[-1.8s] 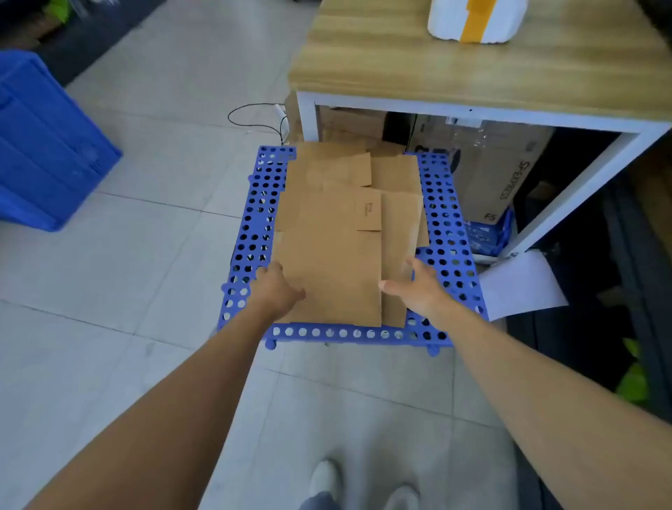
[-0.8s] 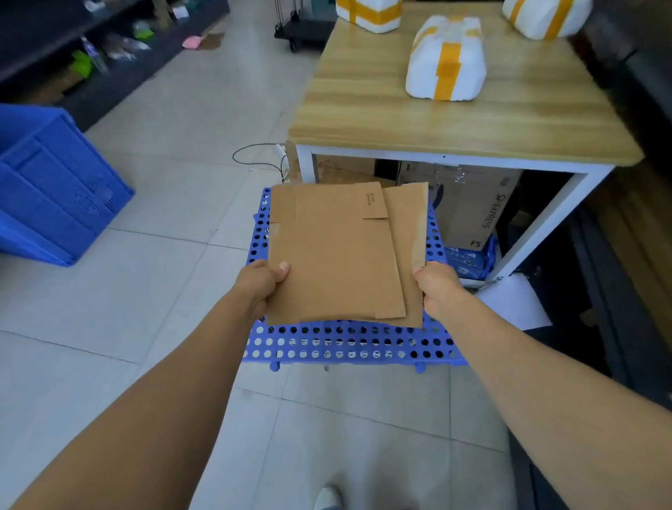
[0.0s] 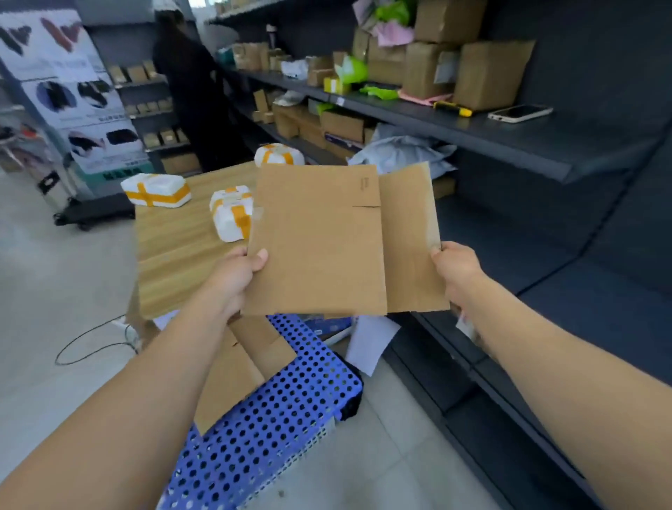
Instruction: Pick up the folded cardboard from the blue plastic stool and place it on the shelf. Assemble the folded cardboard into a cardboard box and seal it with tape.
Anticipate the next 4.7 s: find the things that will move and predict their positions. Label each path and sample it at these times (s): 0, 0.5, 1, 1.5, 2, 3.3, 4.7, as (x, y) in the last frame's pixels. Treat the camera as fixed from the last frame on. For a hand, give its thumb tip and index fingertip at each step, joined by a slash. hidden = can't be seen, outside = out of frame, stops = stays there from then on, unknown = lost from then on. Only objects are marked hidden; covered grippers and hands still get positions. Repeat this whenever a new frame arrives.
brown cardboard box, initially flat: (317, 240) (615, 302) outside outside outside outside outside
brown cardboard box, initially flat: (407, 240) outside outside outside outside outside outside
left hand: (266, 252)/(269, 252) (534, 276)/(533, 281) outside outside outside outside outside
right hand: (438, 254)/(426, 257) outside unknown

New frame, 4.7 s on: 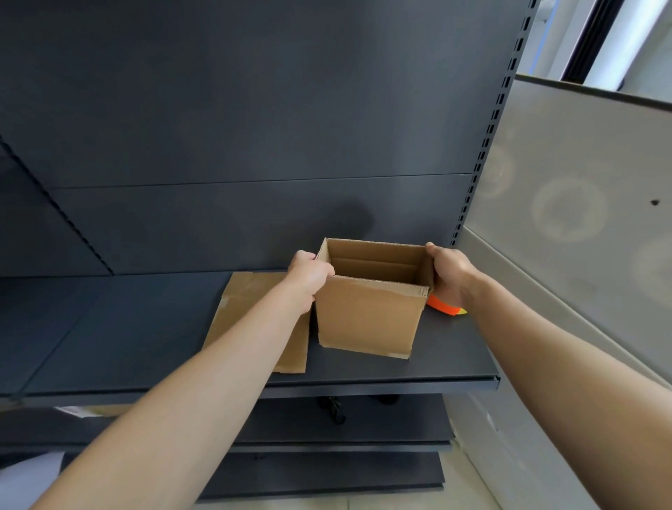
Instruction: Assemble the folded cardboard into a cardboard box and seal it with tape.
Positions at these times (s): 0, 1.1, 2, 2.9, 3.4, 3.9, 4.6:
left hand: (332, 272)/(318, 255) (328, 255)/(320, 260) (321, 255)/(316, 262) (331, 275)/(343, 259) (361, 269)/(354, 271) (358, 285)/(347, 270) (361, 289)/(354, 266)
right hand: (424, 247)/(411, 258) (423, 240)/(399, 257) (424, 250)/(408, 261) (431, 263)/(411, 252) (404, 277)/(406, 259) (421, 248)/(401, 259) (408, 273)/(405, 257)

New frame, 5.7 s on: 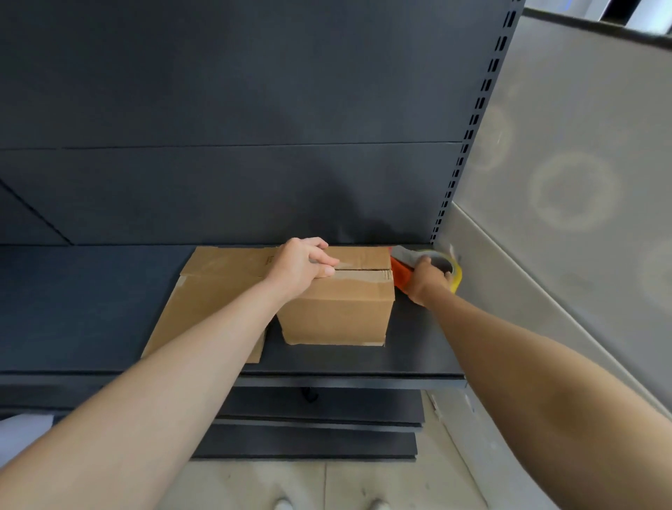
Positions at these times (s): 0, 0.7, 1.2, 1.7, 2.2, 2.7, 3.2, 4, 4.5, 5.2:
orange tape dispenser with tape roll: (425, 271) (404, 222) (368, 237) (363, 238) (353, 240) (350, 247) (338, 249) (318, 249) (318, 248) (324, 251)
left hand: (330, 269)/(337, 260) (332, 267)/(338, 259) (301, 200)/(324, 226) (315, 202)/(328, 215) (302, 224)/(308, 229) (296, 244)/(299, 245) (246, 240)/(263, 252) (286, 264)/(284, 270) (284, 252)/(283, 246) (298, 257)/(309, 246)
right hand: (399, 276)/(422, 267) (414, 167)/(416, 208) (372, 175)/(381, 217) (369, 174)/(380, 219) (353, 177)/(375, 222) (328, 203)/(372, 224) (314, 207)/(360, 221) (297, 214)/(340, 223) (295, 214)/(334, 217) (306, 212)/(340, 220)

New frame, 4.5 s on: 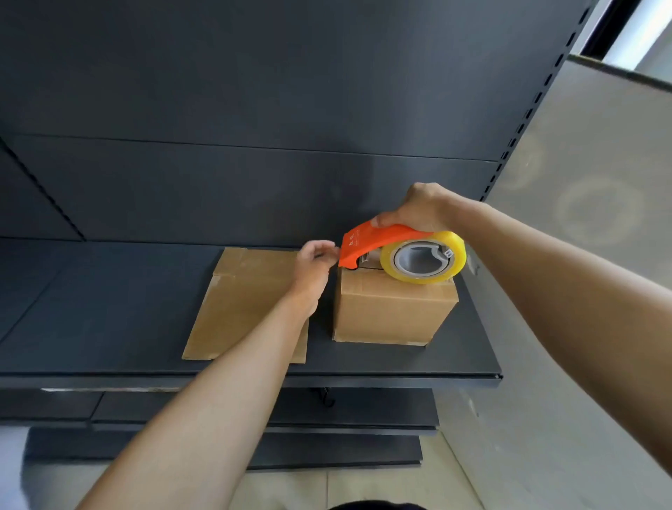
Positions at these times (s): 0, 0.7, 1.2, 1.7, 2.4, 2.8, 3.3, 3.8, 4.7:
brown cardboard box, initially flat: (392, 301) (395, 301) (413, 304) (402, 297) (424, 299) (425, 299) stops
orange tape dispenser with tape roll: (412, 248) (417, 249) (458, 254) (545, 261) (615, 288) (597, 289) (571, 297) (555, 297) (531, 294)
left hand: (339, 254)/(337, 247) (353, 259)/(362, 249) (368, 253)/(377, 243) (351, 255)/(361, 242) (373, 253)/(383, 241) (373, 252)/(383, 240) (373, 255)/(385, 235) (473, 267)/(444, 242) (482, 270)/(444, 248)
right hand: (368, 217)/(404, 221) (384, 215)/(412, 224) (435, 224)/(451, 234) (518, 239)/(521, 245) (597, 264)/(598, 271) (580, 274)/(585, 277) (549, 282)/(556, 282) (533, 284)/(537, 279) (515, 288)/(535, 286)

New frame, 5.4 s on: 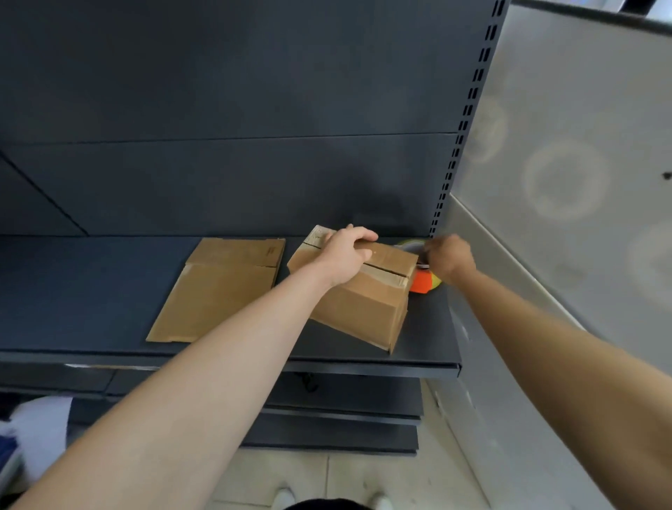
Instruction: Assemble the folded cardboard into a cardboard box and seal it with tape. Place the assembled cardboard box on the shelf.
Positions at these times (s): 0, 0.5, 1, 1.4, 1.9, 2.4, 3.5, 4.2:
brown cardboard box, initially flat: (354, 288) (353, 287) (349, 284) (350, 284) (350, 285) (348, 286) (319, 266) (246, 201)
orange tape dispenser with tape roll: (422, 268) (431, 258) stops
left hand: (366, 249)/(378, 234) (337, 239)/(316, 221) (320, 235)/(310, 246) (321, 237)/(311, 247) (322, 236)/(310, 247) (322, 236)/(314, 243) (258, 253)/(269, 266) (169, 186)/(179, 198)
right hand: (434, 249)/(429, 252) (400, 261)/(410, 273) (399, 261)/(393, 282) (408, 263)/(414, 265) (415, 257)/(422, 256) (405, 260)/(398, 264) (376, 228)/(355, 255) (302, 160)/(298, 186)

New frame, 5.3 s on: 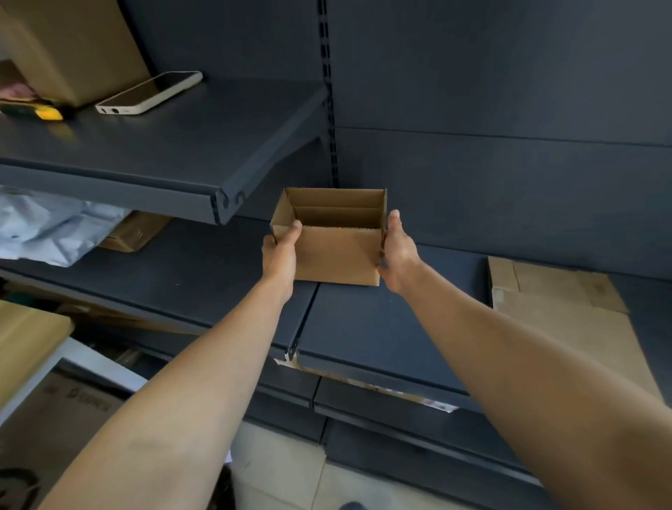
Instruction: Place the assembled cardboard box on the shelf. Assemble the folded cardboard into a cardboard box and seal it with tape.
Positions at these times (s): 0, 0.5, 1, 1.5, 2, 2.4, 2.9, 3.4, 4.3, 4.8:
brown cardboard box, initially flat: (567, 321) (567, 321) (567, 321) (570, 334) outside outside outside outside outside outside
brown cardboard box, initially flat: (333, 238) (331, 221) stops
left hand: (300, 214)/(281, 230) (296, 200)/(281, 215) (432, 231)/(428, 230) (541, 325)/(502, 312) outside/(628, 294) outside outside outside outside outside
right hand: (390, 204)/(371, 229) (382, 190)/(370, 216) (504, 229)/(501, 243) (621, 339)/(623, 350) outside outside outside outside outside outside

